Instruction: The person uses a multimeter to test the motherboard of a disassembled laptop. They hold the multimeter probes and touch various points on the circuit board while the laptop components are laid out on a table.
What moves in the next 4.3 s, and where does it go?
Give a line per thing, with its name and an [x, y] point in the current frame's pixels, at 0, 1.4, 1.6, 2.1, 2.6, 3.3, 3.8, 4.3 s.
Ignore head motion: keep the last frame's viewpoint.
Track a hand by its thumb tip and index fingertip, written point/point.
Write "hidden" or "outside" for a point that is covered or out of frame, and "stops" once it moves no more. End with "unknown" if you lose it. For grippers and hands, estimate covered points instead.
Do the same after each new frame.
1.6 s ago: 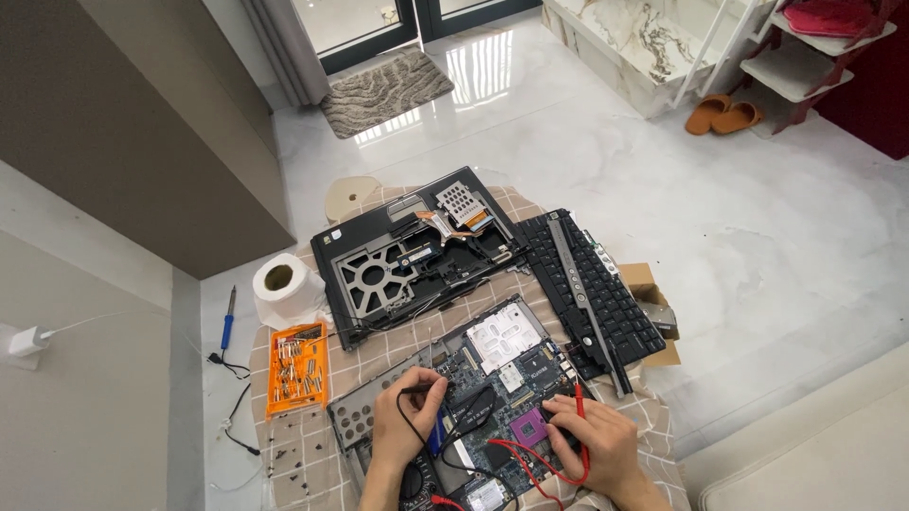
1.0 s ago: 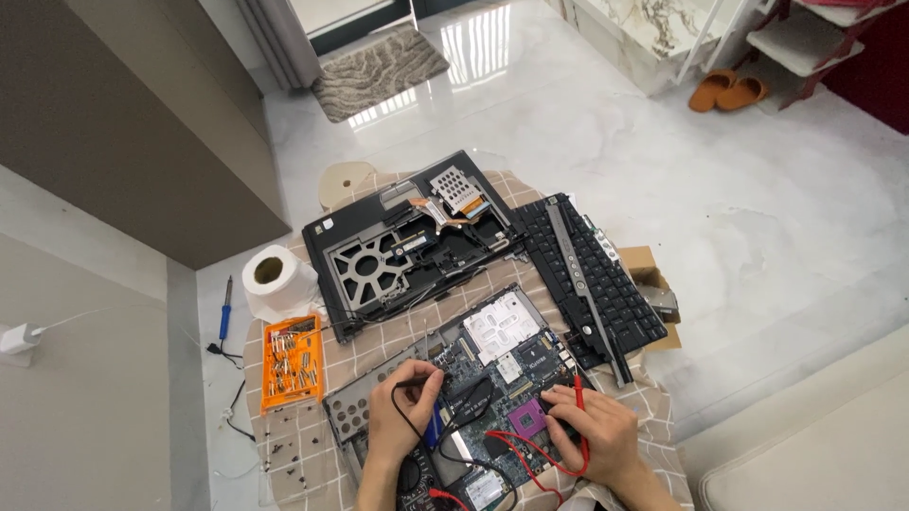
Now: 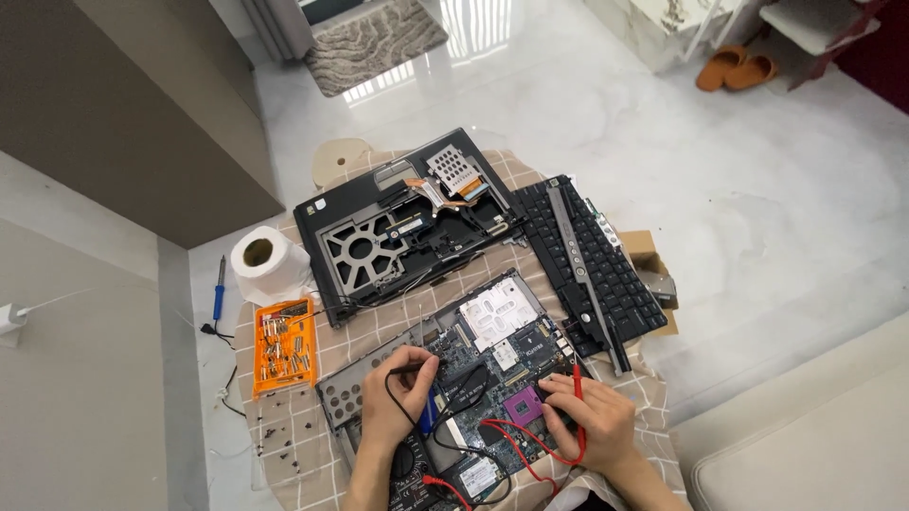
black multimeter probe: [408, 368] [406, 372] [404, 374] [404, 373] [361, 386] outside [425, 501] [357, 377]
red multimeter probe: [578, 385] [577, 389] [578, 391] [577, 398] [581, 420] outside [603, 500] [429, 399]
blue-handled screwdriver: [428, 412] [428, 412] [428, 412] [428, 412] [428, 412] [428, 412] [428, 412] [427, 377]
left hand: [434, 360]/[434, 369] [434, 364]/[432, 376] [433, 365]/[432, 377] [431, 370]/[432, 375] [394, 375]/[391, 373] outside [387, 496]/[435, 477] [290, 365]/[367, 361]
right hand: [545, 404]/[544, 402] [545, 412]/[545, 409] [545, 412]/[547, 412] [545, 419]/[544, 417] [557, 460]/[554, 443] outside outside/[557, 510] [447, 411]/[423, 425]

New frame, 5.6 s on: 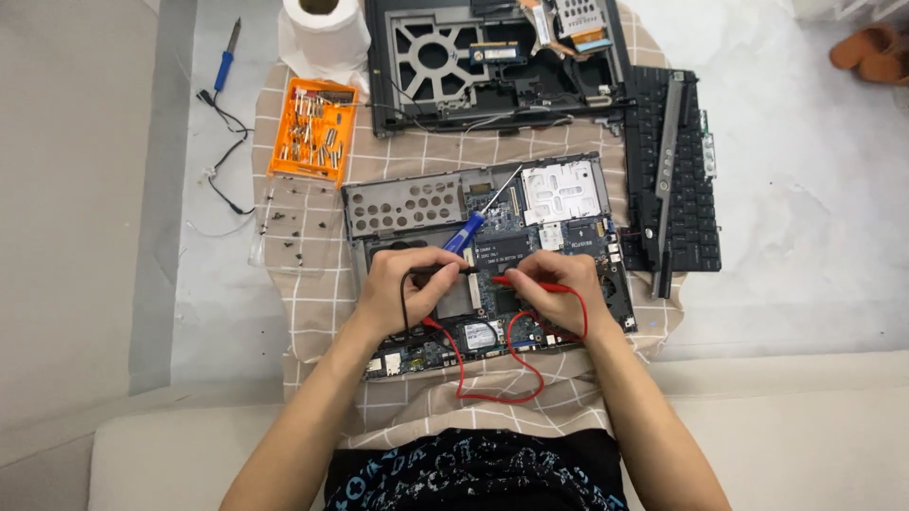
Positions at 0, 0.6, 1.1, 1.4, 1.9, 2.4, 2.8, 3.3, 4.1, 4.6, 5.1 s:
right hand: [510, 272]/[517, 279] [503, 256]/[523, 277] [506, 254]/[525, 272] [507, 255]/[526, 273] [509, 255]/[525, 272] [507, 255]/[524, 273] [507, 255]/[524, 272] [508, 256]/[522, 274] [507, 252]/[523, 271] stops

